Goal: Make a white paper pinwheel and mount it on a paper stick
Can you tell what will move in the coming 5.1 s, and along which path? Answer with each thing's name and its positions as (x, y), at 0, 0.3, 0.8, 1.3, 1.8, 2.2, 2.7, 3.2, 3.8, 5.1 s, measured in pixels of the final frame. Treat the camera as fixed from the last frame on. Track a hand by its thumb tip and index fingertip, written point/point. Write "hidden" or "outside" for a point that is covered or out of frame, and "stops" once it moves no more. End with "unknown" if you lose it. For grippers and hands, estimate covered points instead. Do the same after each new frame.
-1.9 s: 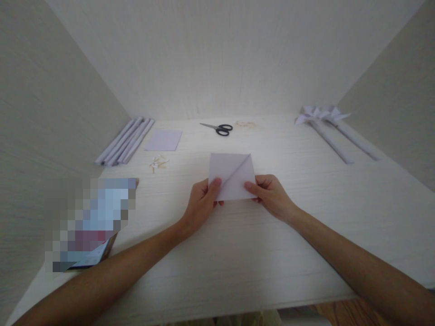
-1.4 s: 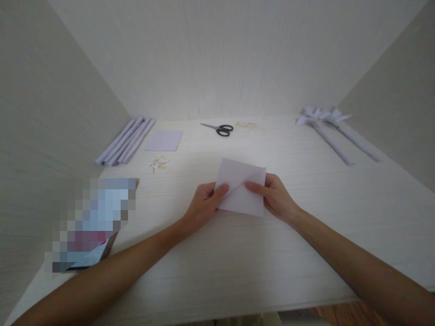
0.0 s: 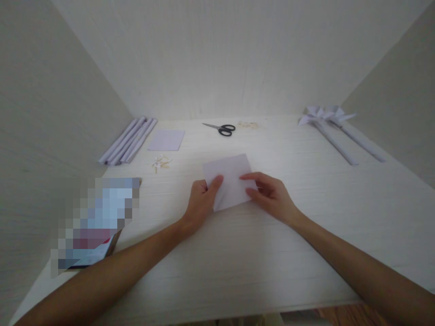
white square paper sheet: (230, 181) (236, 181) (243, 182) (250, 184) (244, 170) (244, 167) (245, 166) (247, 171) (253, 184) (237, 212)
left hand: (223, 176)/(224, 191) (229, 179)/(231, 180) (227, 194)/(234, 179) (226, 189)/(230, 183) (228, 181)/(229, 182) (226, 176)/(225, 179) (238, 190)/(231, 195) (245, 201)/(237, 203) (236, 188)/(230, 177) (237, 183)/(243, 187)
right hand: (247, 189)/(240, 180) (244, 190)/(239, 182) (257, 184)/(258, 182) (267, 185)/(262, 178) (264, 177)/(264, 177) (260, 169)/(263, 172) (254, 176)/(257, 164) (252, 182)/(246, 174) (248, 187)/(246, 180) (234, 224)/(224, 211)

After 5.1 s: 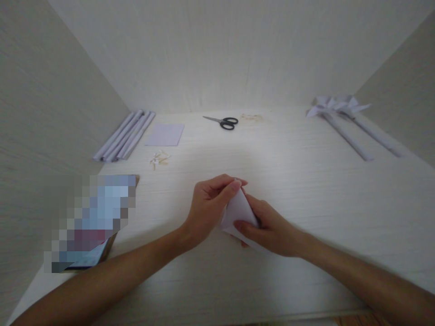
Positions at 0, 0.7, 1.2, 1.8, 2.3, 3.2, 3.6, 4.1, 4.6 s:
white square paper sheet: (240, 214) (239, 214) (239, 215) (240, 214) (239, 214) (240, 215) (237, 213) (236, 180) (250, 179)
left hand: (240, 182)/(247, 186) (240, 182)/(248, 184) (239, 184)/(248, 185) (238, 181)/(250, 185) (237, 183)/(249, 186) (241, 183)/(247, 192) (235, 180)/(242, 189) (211, 164)/(214, 166) (221, 174)/(220, 171)
right hand: (237, 226)/(226, 212) (238, 227)/(230, 218) (238, 227)/(231, 218) (238, 225)/(228, 213) (238, 226)/(233, 221) (238, 226)/(230, 216) (238, 225)/(231, 219) (258, 175)/(261, 169) (273, 163)/(272, 161)

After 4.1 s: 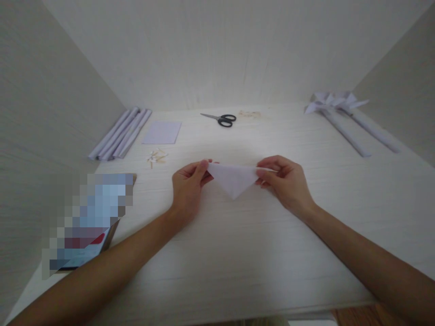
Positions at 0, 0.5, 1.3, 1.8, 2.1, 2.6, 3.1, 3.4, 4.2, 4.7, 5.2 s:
white square paper sheet: (234, 177) (248, 175) (255, 175) (257, 175) (256, 176) (256, 175) (256, 175) (256, 176) (253, 179) (251, 175) (251, 174)
left hand: (209, 161)/(212, 163) (219, 171)/(218, 168) (221, 173)/(221, 170) (222, 174)/(222, 171) (222, 174)/(223, 170) (222, 174)/(222, 171) (222, 175)/(226, 173) (223, 175)/(226, 173) (220, 171)/(223, 171) (217, 170)/(220, 169) (216, 170)/(220, 169)
right hand: (256, 171)/(259, 166) (271, 159)/(270, 157) (290, 158)/(290, 156) (293, 159)/(297, 156) (292, 158)/(296, 156) (292, 157)/(294, 157) (290, 155)/(293, 163) (290, 155)/(290, 162) (275, 161)/(273, 159) (280, 160)/(280, 154) (304, 150)/(295, 153)

